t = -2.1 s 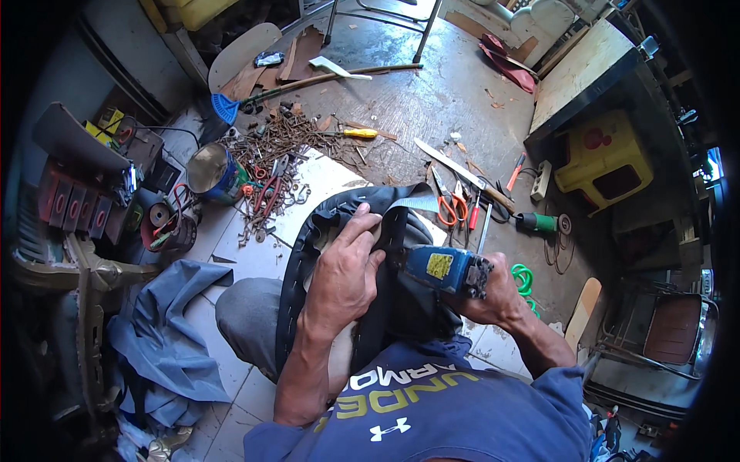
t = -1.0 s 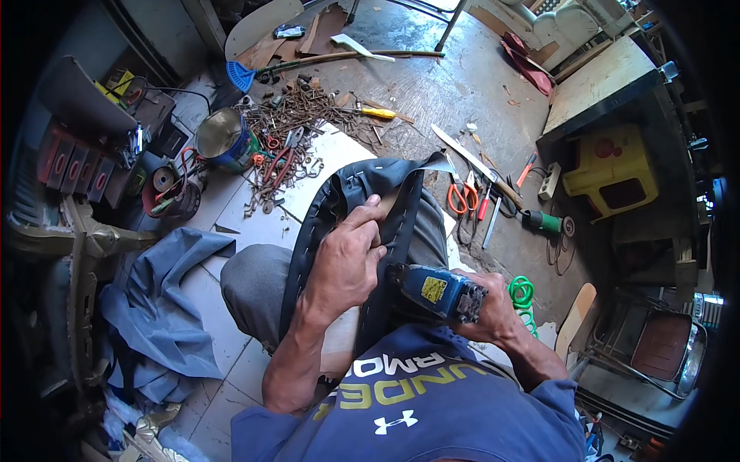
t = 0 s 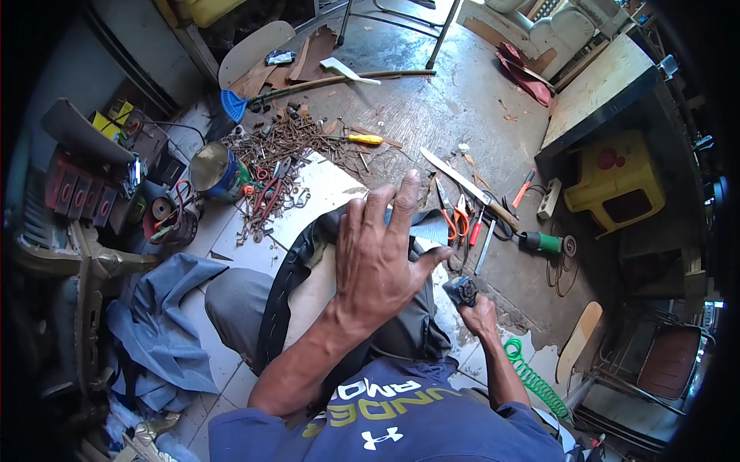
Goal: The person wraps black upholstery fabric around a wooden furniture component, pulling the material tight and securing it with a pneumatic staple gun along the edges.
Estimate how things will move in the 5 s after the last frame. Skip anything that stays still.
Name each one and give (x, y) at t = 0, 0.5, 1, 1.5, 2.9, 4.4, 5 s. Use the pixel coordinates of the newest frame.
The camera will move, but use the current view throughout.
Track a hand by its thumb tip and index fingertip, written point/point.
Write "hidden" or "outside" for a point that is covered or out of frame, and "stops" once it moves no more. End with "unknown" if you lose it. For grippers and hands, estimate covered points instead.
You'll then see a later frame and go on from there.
blue pneumatic staple gun: (461, 292) (467, 270) (474, 274) (488, 261) (462, 240) (492, 175) (490, 190)
wooden panel wrapped in black fabric: (330, 295) (334, 295) (333, 302) (336, 310) (332, 316) hidden hidden
left hand: (431, 247)/(413, 189) (374, 263)/(398, 242) (387, 276)/(398, 255) (397, 288)/(410, 270) (402, 292)/(416, 281) (408, 224)/(391, 232) (278, 151)/(277, 152)
right hand: (460, 303)/(466, 303) (463, 285)/(465, 279) (487, 292)/(471, 245) (508, 279)/(486, 241) (497, 256)/(468, 223) (497, 183)/(491, 190) (500, 204)/(486, 185)

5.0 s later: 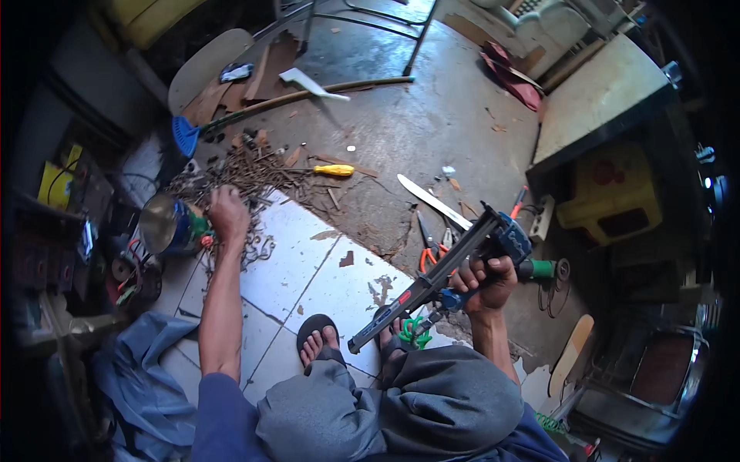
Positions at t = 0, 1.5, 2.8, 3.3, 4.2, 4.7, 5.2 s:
blue pneumatic staple gun: (486, 245) (475, 252) (543, 284) (477, 394) (476, 393) (459, 330) (469, 341)
wooden panel wrapped in black fabric: hidden hidden (366, 414) (357, 407) (347, 415) (293, 416) (227, 238)
left hand: (235, 190)/(234, 191) (414, 278)/(421, 263) (440, 411)/(446, 380) (422, 392)/(431, 383) (423, 402)/(430, 396) (319, 303)/(316, 283) (87, 248)/(95, 251)
right hand: (497, 262)/(482, 240) (475, 272)/(455, 256) (532, 305)/(528, 293) (503, 393)/(491, 371) (510, 376)/(504, 364) (462, 342)/(469, 320) (445, 298)/(442, 216)

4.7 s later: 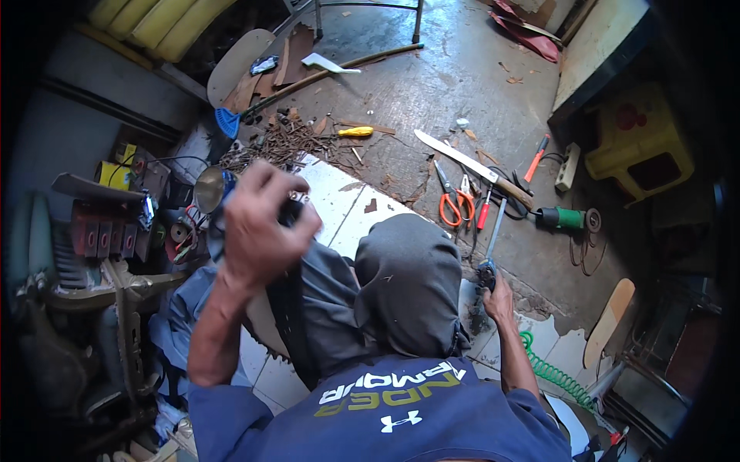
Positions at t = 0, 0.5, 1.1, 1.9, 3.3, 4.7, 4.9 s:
blue pneumatic staple gun: (487, 278) (483, 280) (471, 284) (478, 284) (494, 272) (460, 284) (457, 281)
wooden panel wrapped in black fabric: (277, 295) (266, 194) (344, 249) (380, 285) (353, 297) (353, 309) (352, 312)
left hand: (302, 206)/(298, 190) (150, 212)/(157, 214) (261, 240)/(240, 228) (378, 219)/(375, 205) (388, 261)/(398, 237) (404, 284)/(402, 279) (406, 288)/(407, 271)
right hand: (488, 290)/(496, 268) (399, 200)/(411, 143) (412, 212)/(401, 178) (475, 308)/(494, 285) (496, 286)/(501, 282) (446, 313)/(457, 296) (446, 310)/(456, 294)

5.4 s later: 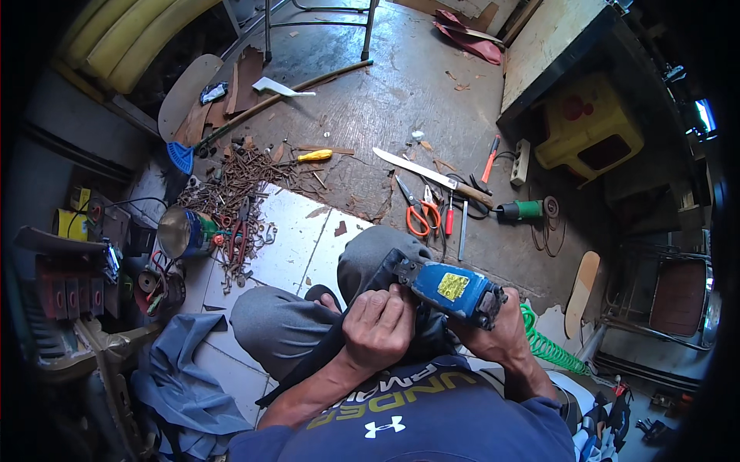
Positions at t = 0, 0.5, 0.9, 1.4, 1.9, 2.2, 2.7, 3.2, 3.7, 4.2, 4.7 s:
blue pneumatic staple gun: (452, 289) (450, 292) (450, 290) (438, 317) (425, 329) (440, 320) (430, 315) (408, 351) (398, 368) (386, 384) (492, 259)
wooden panel wrapped in black fabric: (361, 338) (357, 336) (360, 333) (361, 340) (354, 344) (353, 344) (356, 342) (356, 340) (350, 345) (352, 341) (151, 240)
left hand: (401, 300)/(400, 290) (375, 318)/(381, 293) (384, 315)/(387, 296) (385, 328)/(387, 308) (381, 357)/(388, 342) (331, 310)/(346, 299) (357, 324)/(363, 328) (358, 327)/(363, 319) (349, 342)/(350, 300) (313, 305)/(342, 287) (218, 347)/(166, 282)
right hand: (446, 316)/(450, 299) (436, 321)/(443, 302) (441, 319)/(442, 300) (430, 340)/(433, 308) (422, 352)/(424, 322) (426, 344)/(433, 323) (421, 338)/(425, 316) (407, 373)/(413, 331) (403, 383)/(404, 351) (403, 392)/(394, 362) (490, 275)/(496, 252)

